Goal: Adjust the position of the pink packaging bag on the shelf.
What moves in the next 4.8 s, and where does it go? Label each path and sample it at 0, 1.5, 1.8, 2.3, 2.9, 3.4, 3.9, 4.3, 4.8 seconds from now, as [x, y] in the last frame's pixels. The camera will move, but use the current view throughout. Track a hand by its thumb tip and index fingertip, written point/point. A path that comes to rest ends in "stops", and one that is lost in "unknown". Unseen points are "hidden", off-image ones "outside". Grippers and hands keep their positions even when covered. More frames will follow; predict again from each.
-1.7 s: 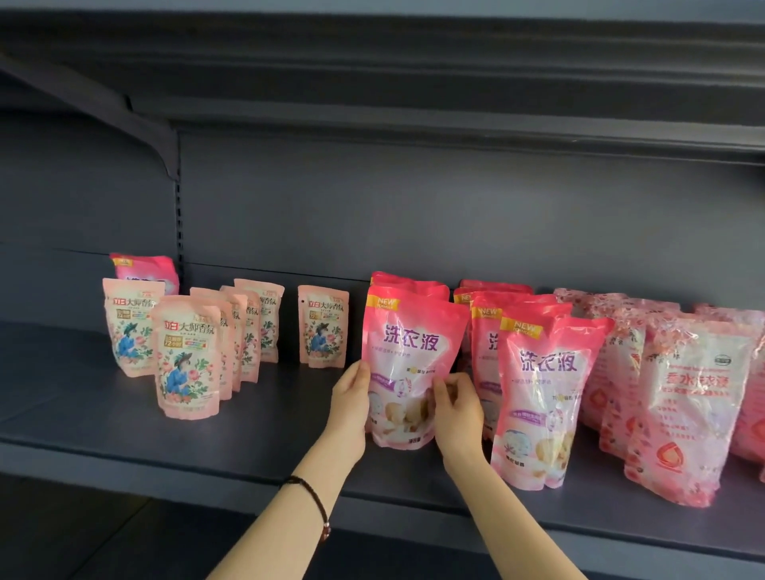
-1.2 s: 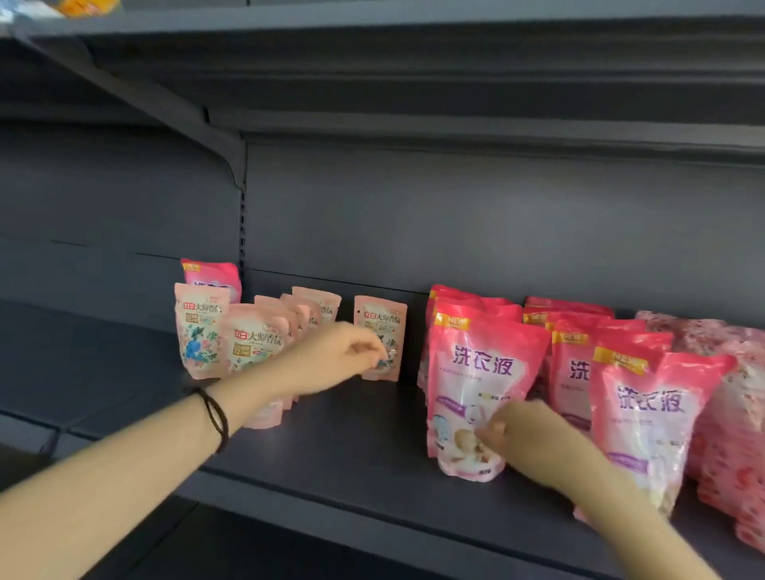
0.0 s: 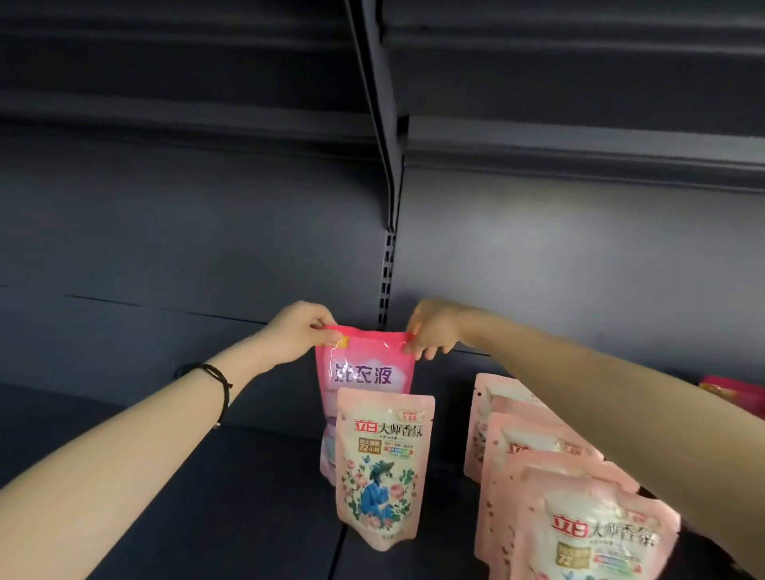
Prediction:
large bright pink detergent pouch: [362, 380] outside outside outside outside outside stops
small peach floral pouch bunch: [520, 448] [520, 448] [520, 448] [520, 448] [520, 448] [520, 448] [520, 448] [533, 429] [645, 493]
left hand: [342, 338]/[338, 340] outside outside outside outside outside [540, 421]/[523, 382] [517, 418]/[520, 415] [622, 420]/[612, 414]
right hand: [406, 352]/[411, 354] outside outside outside outside outside [594, 427]/[579, 399] [585, 441]/[575, 422] [687, 437]/[675, 422]

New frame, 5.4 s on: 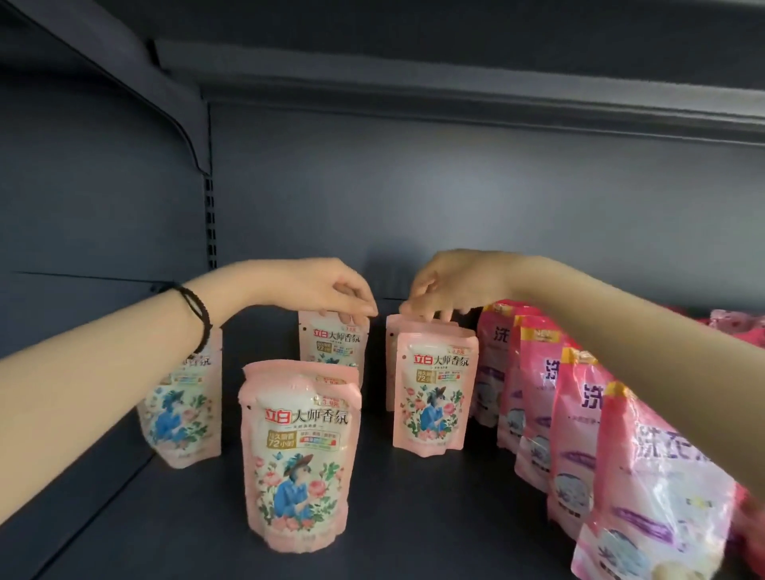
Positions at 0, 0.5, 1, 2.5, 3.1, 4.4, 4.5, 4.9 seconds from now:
small peach floral pouch: [182, 404] [182, 404] [182, 404] [182, 404] [182, 404] [182, 404] [182, 404] [162, 401]
pair of small peach floral pouches: [299, 460] [290, 466] [335, 456] [400, 441] stops
small peach floral pouch: [333, 344] [333, 344] [333, 344] [331, 365] [314, 297] [469, 473] stops
left hand: [375, 311]/[378, 317] [278, 365]/[291, 354] [296, 360]/[324, 378] [308, 321]/[309, 325] [281, 235]/[288, 247] [230, 371]/[224, 369] [176, 359]/[186, 340] [115, 330]/[132, 324]
right hand: [396, 310]/[414, 319] [313, 385]/[317, 384] [378, 384]/[369, 385] [359, 318]/[367, 320] [343, 240]/[344, 245] [356, 377]/[348, 355] [309, 365]/[303, 338] [188, 338]/[201, 325]

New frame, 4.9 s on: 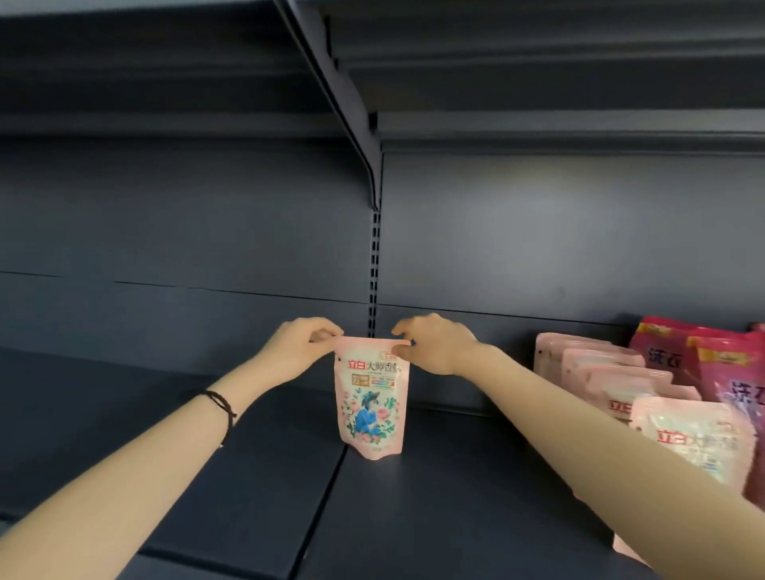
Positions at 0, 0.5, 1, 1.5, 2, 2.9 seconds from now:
small peach floral pouch: [372, 397] [363, 385] [572, 426] outside outside [745, 521]
left hand: [339, 337]/[343, 333] [354, 327]/[362, 332] [507, 320]/[506, 326] [697, 410]/[686, 409] [685, 485]/[624, 452] [677, 502]/[624, 461]
right hand: [394, 346]/[393, 336] [405, 341]/[405, 351] [588, 325]/[578, 344] outside [762, 499]/[742, 465] [727, 509]/[737, 508]

